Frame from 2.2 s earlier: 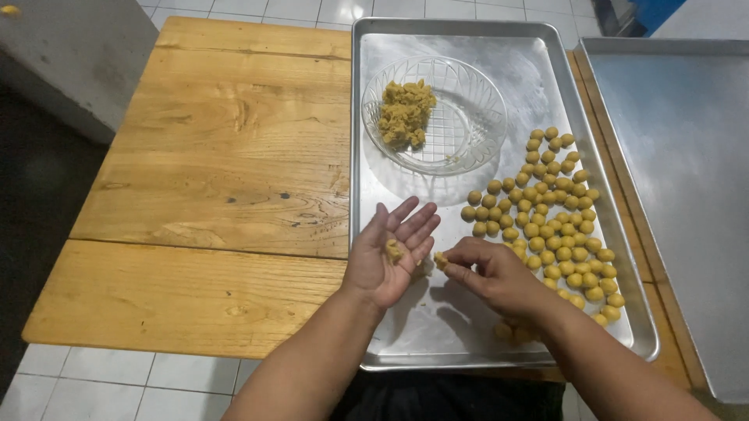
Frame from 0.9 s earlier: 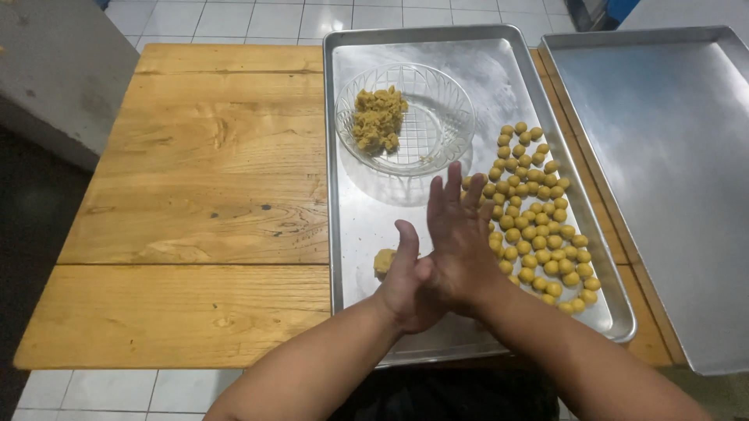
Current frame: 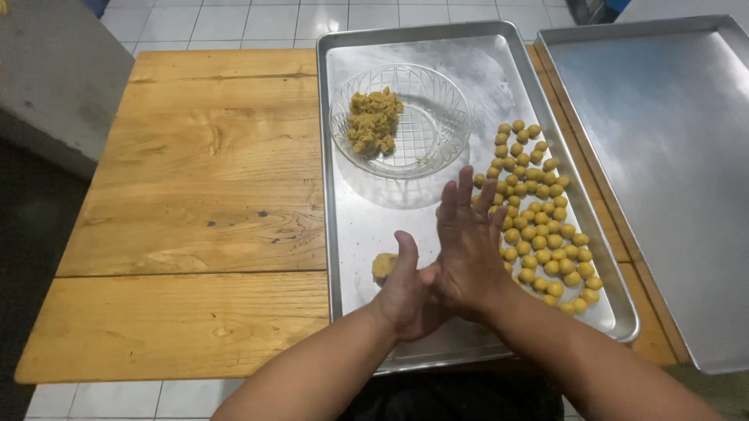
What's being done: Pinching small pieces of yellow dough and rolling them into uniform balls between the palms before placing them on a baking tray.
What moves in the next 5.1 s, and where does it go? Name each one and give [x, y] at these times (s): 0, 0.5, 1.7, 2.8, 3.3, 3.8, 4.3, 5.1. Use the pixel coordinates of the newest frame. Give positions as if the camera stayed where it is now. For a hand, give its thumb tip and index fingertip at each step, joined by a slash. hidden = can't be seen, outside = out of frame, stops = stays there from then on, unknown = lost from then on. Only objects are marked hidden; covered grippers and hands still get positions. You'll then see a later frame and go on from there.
small yellow dough ball: hidden hidden hidden [441, 267] [477, 191] [501, 114] [506, 118] [506, 118]
left hand: [377, 236]/[474, 219] [382, 224]/[476, 230] [364, 222]/[460, 212] [411, 221]/[452, 249] [486, 193]/[491, 184] [507, 102]/[501, 112] [493, 116]/[492, 117] [372, 205]/[376, 201]
right hand: [412, 287]/[440, 191] [415, 283]/[440, 190] [404, 291]/[423, 203] [524, 240]/[519, 226] [559, 238]/[550, 233] [547, 256]/[537, 245] [545, 257]/[536, 245] [400, 287]/[387, 258]

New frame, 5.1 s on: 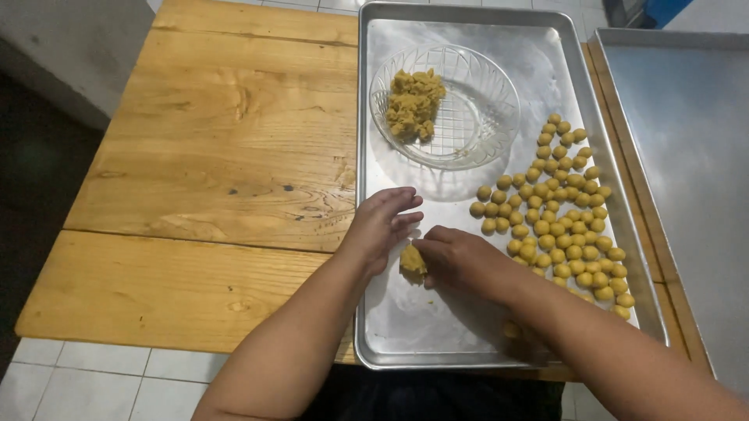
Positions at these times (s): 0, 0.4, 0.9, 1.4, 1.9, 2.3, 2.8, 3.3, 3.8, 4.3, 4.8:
small yellow dough ball: hidden hidden [447, 245] [442, 254] [430, 268] [442, 266] [458, 263] hidden hidden hidden hidden
left hand: [411, 194]/[412, 189] [417, 196]/[415, 190] [416, 195]/[414, 191] [415, 194]/[415, 190] [414, 192]/[414, 190] [415, 192]/[415, 189] [425, 196]/[427, 191] [456, 207]/[494, 225] [421, 281]/[457, 202] [411, 198]/[493, 199] [410, 206]/[493, 206]
right hand: [427, 282]/[416, 250] [431, 273]/[428, 267] [473, 272]/[453, 243] [449, 258]/[448, 234] [428, 274]/[428, 256] [423, 275]/[418, 265] [457, 270]/[448, 257] [461, 279]/[449, 262] [447, 313]/[452, 209] [426, 331]/[438, 233] [447, 330]/[474, 228]

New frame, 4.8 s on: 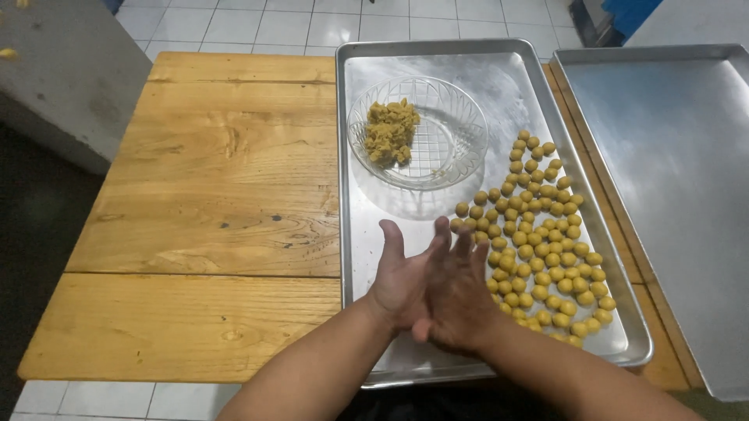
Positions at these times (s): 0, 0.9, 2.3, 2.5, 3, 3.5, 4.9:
small yellow dough ball: hidden hidden hidden hidden hidden [441, 288] [541, 119]
left hand: [381, 222]/[459, 217] [383, 235]/[468, 228] [378, 296]/[412, 233] [377, 217]/[469, 213] [381, 216]/[471, 217] [427, 225]/[473, 256] [545, 104]/[536, 108]
right hand: [419, 335]/[436, 237] [392, 367]/[408, 256] [414, 316]/[438, 222] [430, 280]/[457, 197] [431, 295]/[456, 205] [448, 291]/[467, 217] [579, 254]/[566, 229]

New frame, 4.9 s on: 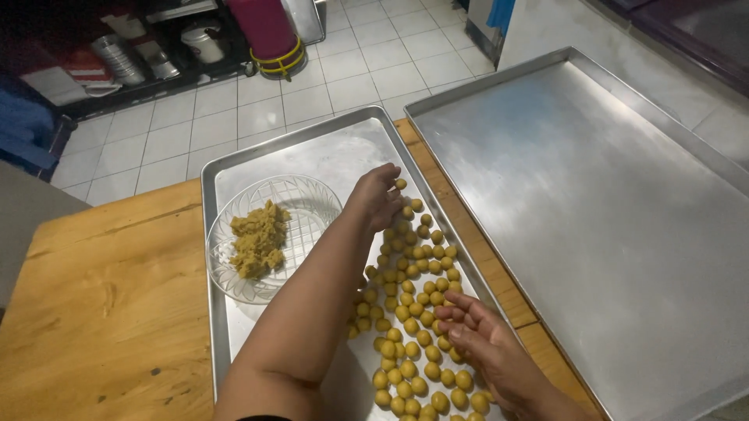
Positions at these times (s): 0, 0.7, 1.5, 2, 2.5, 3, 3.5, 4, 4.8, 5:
small yellow dough ball: hidden hidden hidden [321, 400] outside outside hidden hidden hidden hidden
left hand: [397, 170]/[397, 172] [271, 330]/[288, 309] [247, 358]/[266, 333] [238, 355]/[262, 332] [275, 369]/[331, 346] [222, 375]/[301, 356] outside/[208, 388] [235, 372]/[310, 349] outside/[305, 382] outside/[253, 364]
right hand: [452, 330]/[446, 296] [367, 391]/[358, 358] [314, 404]/[306, 402] [315, 413]/[317, 407] outside outside/[249, 359] outside/[246, 359] outside outside/[252, 366] outside

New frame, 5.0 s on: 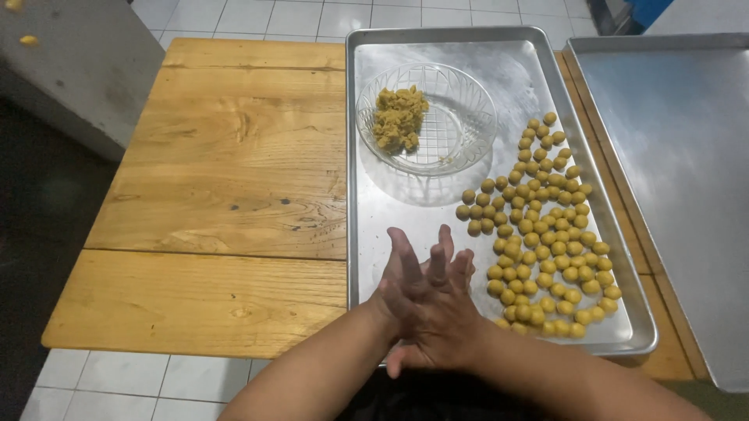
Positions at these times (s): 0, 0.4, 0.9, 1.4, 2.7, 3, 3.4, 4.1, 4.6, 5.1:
small yellow dough ball: hidden hidden hidden hidden [439, 293] [444, 288] [474, 240] [523, 114] [530, 112] [530, 112]
left hand: [367, 248]/[441, 204] [385, 352]/[398, 242] [394, 230]/[480, 240] [395, 226]/[479, 238] [390, 227]/[461, 235] [437, 239]/[467, 264] [490, 245]/[493, 233] [540, 104]/[535, 107] [538, 99]/[526, 91] [406, 200]/[409, 192]
right hand: [388, 375]/[382, 275] [414, 321]/[427, 222] [399, 331]/[412, 233] [391, 319]/[410, 228] [425, 317]/[444, 228] [519, 236]/[518, 213] [572, 237]/[568, 220] [552, 258]/[554, 237] [553, 260]/[554, 238] [480, 278]/[475, 252]

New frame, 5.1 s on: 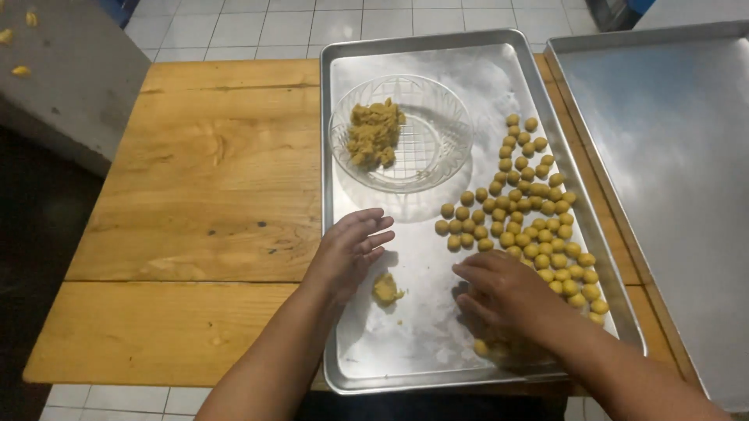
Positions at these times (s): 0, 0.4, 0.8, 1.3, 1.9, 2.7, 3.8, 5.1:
small yellow dough piece: hidden hidden hidden [420, 287] [393, 297] hidden hidden hidden
left hand: [377, 223]/[383, 212] [366, 230]/[371, 219] [366, 230]/[374, 220] [365, 232]/[395, 226] [369, 234]/[434, 239] [358, 245]/[447, 242] [364, 253]/[469, 262] [354, 250]/[437, 246]
right hand: [461, 298]/[456, 271] [391, 301]/[380, 280] [402, 292]/[402, 290] [440, 315]/[414, 285] [429, 320]/[406, 294] [373, 387]/[382, 272] [398, 330]/[433, 228] [358, 400]/[370, 278]

